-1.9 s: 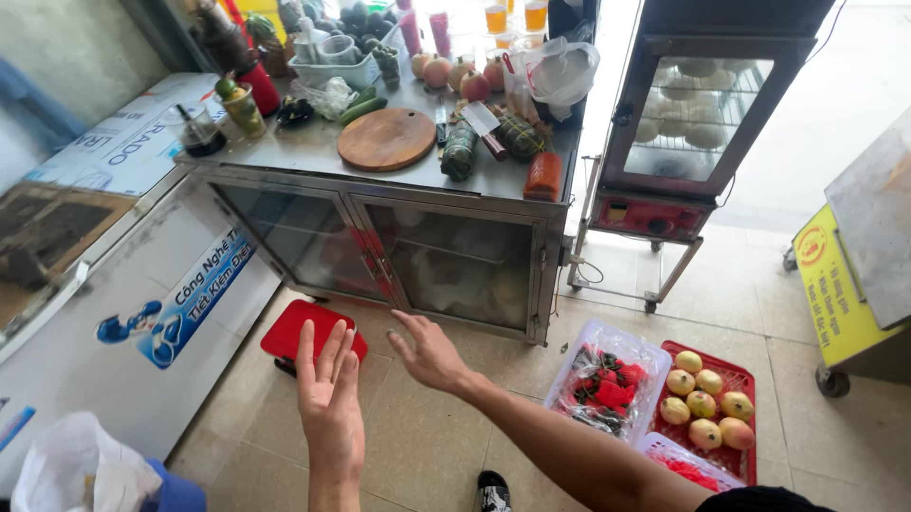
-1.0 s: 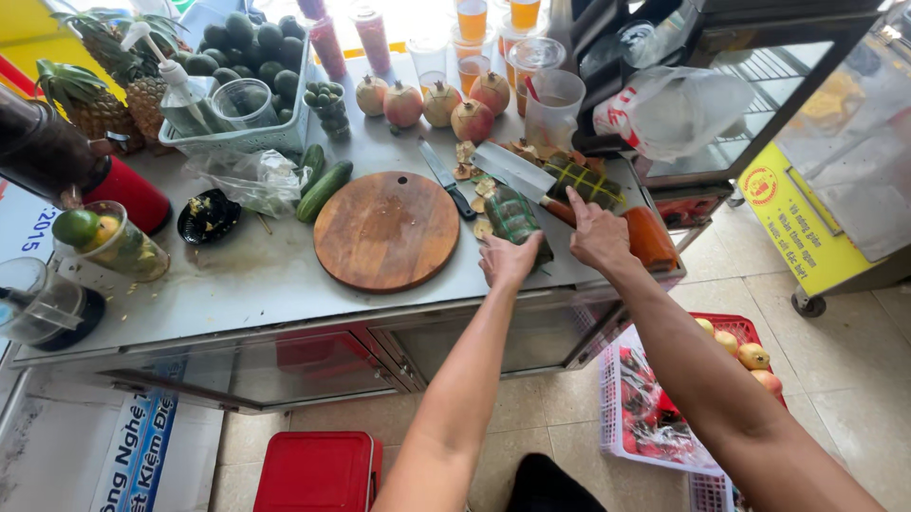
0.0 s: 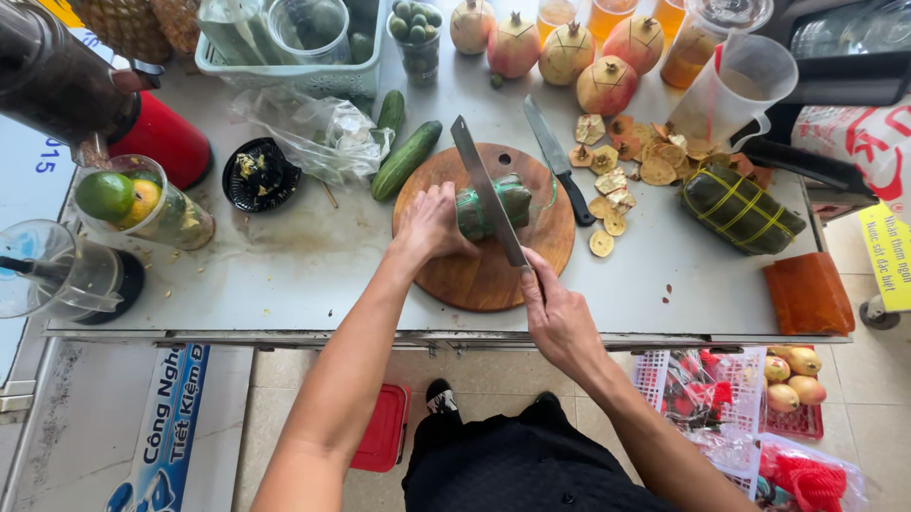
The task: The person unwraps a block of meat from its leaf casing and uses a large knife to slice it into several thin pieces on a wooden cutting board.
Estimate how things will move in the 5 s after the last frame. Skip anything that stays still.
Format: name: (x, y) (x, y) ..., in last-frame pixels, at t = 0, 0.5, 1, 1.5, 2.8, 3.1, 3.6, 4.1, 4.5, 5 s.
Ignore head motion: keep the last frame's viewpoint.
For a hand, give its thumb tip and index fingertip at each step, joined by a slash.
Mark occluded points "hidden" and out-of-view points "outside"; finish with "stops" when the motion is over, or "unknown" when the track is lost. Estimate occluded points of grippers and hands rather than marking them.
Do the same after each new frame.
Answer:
cleaver with wooden handle: (497, 210) (493, 206) (487, 202) (490, 220) (528, 190) (517, 196) (517, 196) (517, 196) (517, 196) (531, 189)
leaf-wrapped meat roll with green string: (484, 209) (490, 206) (494, 206) (500, 200) (565, 129) stops
leaf casing with green string: hidden hidden hidden hidden (386, 222) (481, 225) (474, 202) (559, 137) (333, 230) (287, 249)
brown meat block: hidden hidden hidden hidden hidden hidden (457, 228) (470, 226) (493, 220) (498, 218)
left hand: (474, 255)/(446, 195) (476, 248)/(455, 201) (474, 242)/(456, 202) (480, 247)/(461, 208) (400, 248)/(361, 199) (488, 244)/(469, 165) (466, 251)/(426, 198) (497, 248)/(456, 211) (515, 248)/(464, 195) (511, 247)/(486, 196)
right hand: (522, 278)/(524, 249) (512, 271)/(517, 253) (501, 254)/(505, 248) (504, 263)/(509, 263) (520, 244)/(542, 186) (453, 250)/(476, 191) (471, 204)/(485, 197) (547, 132)/(553, 121) (329, 227)/(350, 197) (561, 250)/(580, 202)

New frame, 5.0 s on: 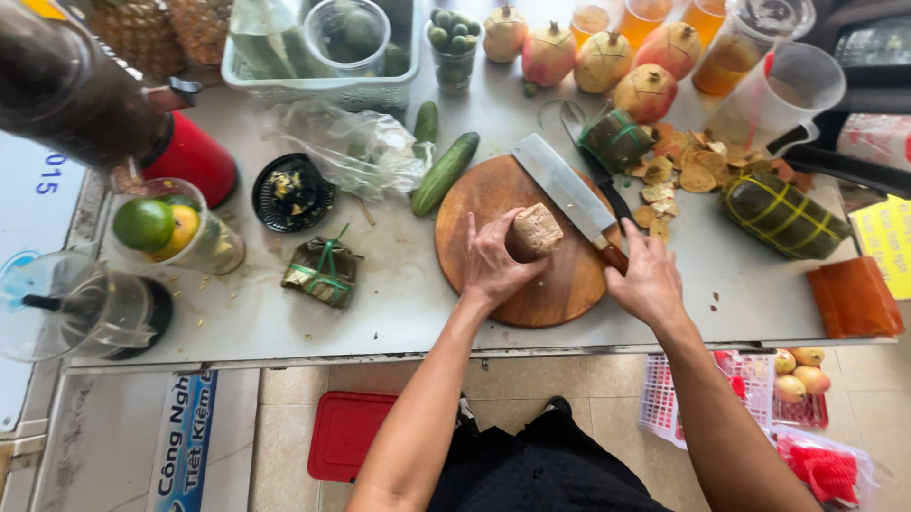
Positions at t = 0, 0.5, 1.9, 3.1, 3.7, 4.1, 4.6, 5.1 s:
cleaver with wooden handle: (575, 202) (591, 224) (558, 228) (587, 222) (565, 222) (571, 253) (544, 238) (552, 243)
brown meat block: (534, 230) (539, 230) (533, 219) (535, 234) (522, 229) (521, 227) (517, 219) (511, 211)
left hand: (547, 261)/(520, 208) (541, 256)/(519, 205) (541, 248)/(521, 206) (544, 188)/(545, 169) (528, 248)/(520, 218) (528, 247)/(520, 218) (524, 246)/(514, 218) (517, 233)/(504, 205)
right hand: (599, 262)/(617, 213) (594, 292)/(597, 260) (574, 291)/(576, 284) (586, 280)/(579, 276) (570, 292)/(572, 275) (585, 322)/(586, 313) (562, 302)/(568, 293) (567, 300)/(567, 295)

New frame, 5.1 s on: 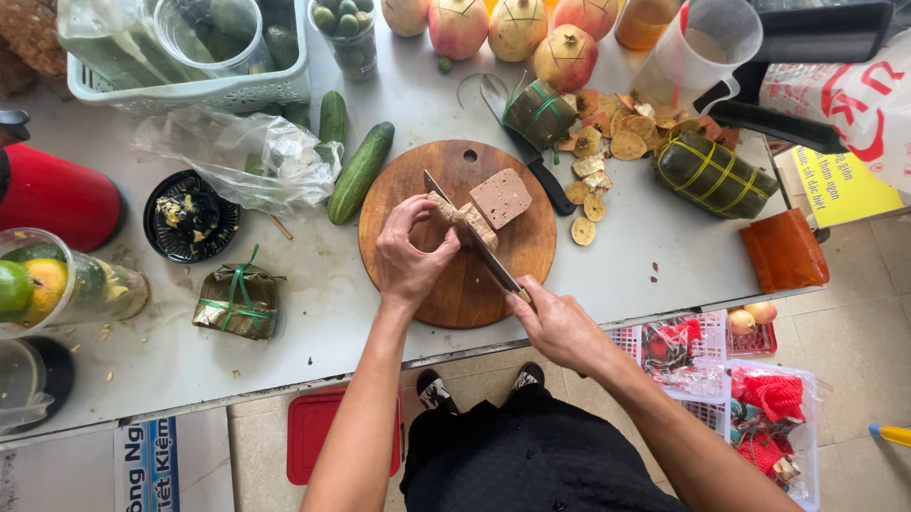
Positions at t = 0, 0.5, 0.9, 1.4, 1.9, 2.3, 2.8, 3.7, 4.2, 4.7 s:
cleaver with wooden handle: (484, 246) (505, 200) (507, 213) (546, 190) (594, 211) (747, 254) (719, 212) (444, 256) (476, 285) (465, 287)
brown meat block: (440, 212) (453, 213) (462, 215) (472, 216) (469, 169) (463, 181) stops
leaf-wrapped meat roll with yellow string: (713, 174) (713, 174) (713, 174) (713, 174) (713, 174) (705, 177) (623, 216) (429, 257) (435, 252) (436, 253)
left hand: (453, 230)/(434, 203) (509, 187)/(505, 170) (520, 184)/(501, 185) (475, 246)/(445, 190) (484, 191)/(451, 142) (660, 199)/(716, 130) (599, 255)/(587, 195) (432, 299)/(390, 255) (434, 289)/(393, 250) (414, 283)/(398, 258)
right hand: (513, 293)/(514, 285) (532, 224)/(541, 247) (526, 234)/(533, 252) (574, 249)/(564, 253) (624, 274)/(613, 266) (750, 323)/(746, 311) (716, 291)/(706, 279) (488, 318)/(486, 297) (517, 349)/(516, 333) (503, 346)/(503, 333)

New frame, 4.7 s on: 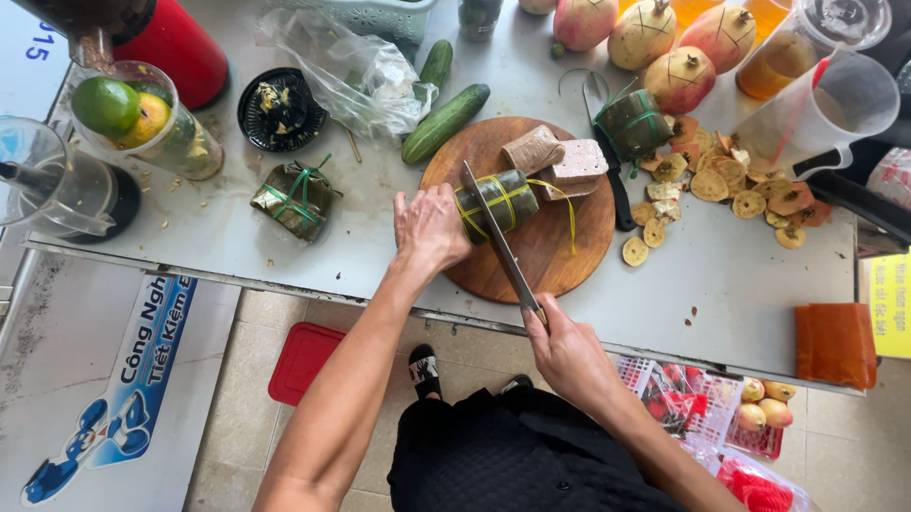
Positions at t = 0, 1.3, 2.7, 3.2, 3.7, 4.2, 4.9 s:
cleaver with wooden handle: (504, 249) (709, 229) (691, 226) (700, 234) (610, 184) (541, 209) (545, 244)
leaf-wrapped meat roll with yellow string: (488, 206) (353, 214) stops
leaf casing with yellow string: hidden (531, 177) (762, 218) (810, 209) stops
left hand: (455, 232)/(447, 204) (533, 210)/(506, 152) (527, 230)/(495, 170) (507, 234)/(492, 144) (524, 237)/(489, 174) (519, 235)/(493, 182) (521, 232)/(494, 184)
right hand: (524, 310)/(526, 301) (702, 292)/(756, 262) (773, 196)/(796, 197) (693, 291)/(759, 249) (614, 272)/(617, 230) (568, 268)/(559, 251) (575, 311)/(571, 292)

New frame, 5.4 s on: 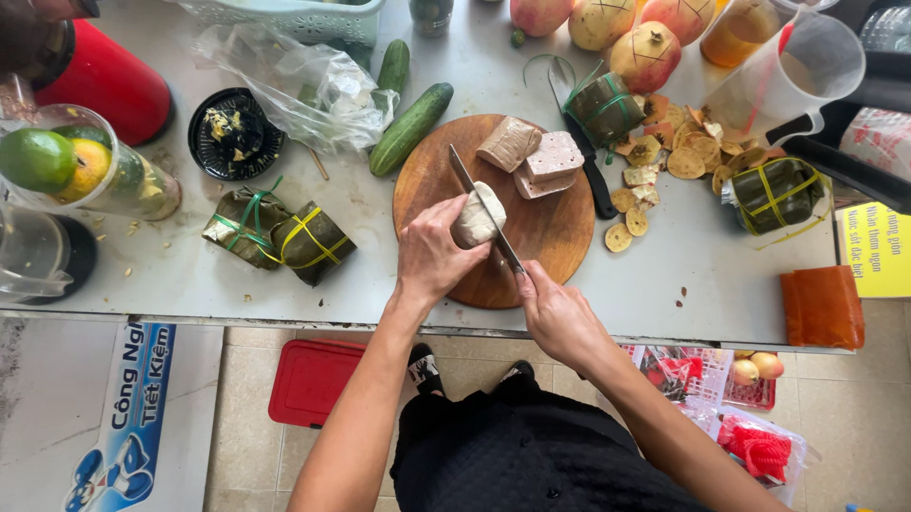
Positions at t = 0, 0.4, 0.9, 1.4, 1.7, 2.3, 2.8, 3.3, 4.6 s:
cleaver with wooden handle: (492, 220) (509, 226) (530, 250) (537, 249) (527, 249) (495, 220) (486, 225) (509, 265) (482, 235)
pale meat block: (475, 216) (466, 223) (461, 235) (461, 235) (461, 235) (471, 220) stops
pale meat slice: hidden (511, 203) (521, 210) (531, 216) (537, 220) (551, 217) stops
left hand: (488, 244)/(464, 193) (485, 246)/(456, 196) (523, 227)/(520, 206) (524, 219)/(526, 211) (542, 218)/(533, 208) (472, 247)/(462, 214) stops
right hand: (521, 276)/(523, 273) (541, 270)/(536, 279) (551, 274)/(549, 293) (557, 275)/(557, 297) (552, 282)/(547, 293) (522, 282)/(518, 263) (516, 288)/(513, 266) (539, 326)/(538, 304) (507, 284)/(510, 276)

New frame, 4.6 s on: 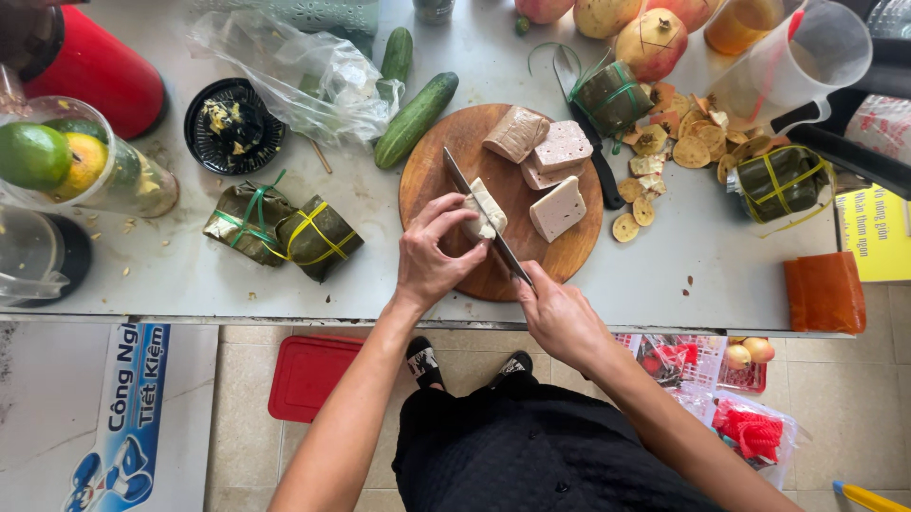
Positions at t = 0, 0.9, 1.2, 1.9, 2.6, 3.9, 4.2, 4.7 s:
cleaver with wooden handle: (494, 232) (550, 218) (545, 226) (686, 213) (696, 267) hidden hidden hidden
pale meat block: (477, 220) (458, 229) (458, 229) (434, 214) hidden hidden hidden hidden
pale meat slice: (490, 203) (577, 194) (624, 200) (624, 200) hidden hidden hidden hidden
left hand: (482, 244)/(471, 215) (516, 184)/(513, 173) (525, 172)/(521, 156) (445, 217)/(417, 195) (821, 447)/(847, 433) outside outside outside
right hand: (517, 280)/(519, 272) (547, 238)/(540, 236) (545, 250)/(537, 239) (658, 273)/(690, 236) outside/(875, 489) outside outside outside

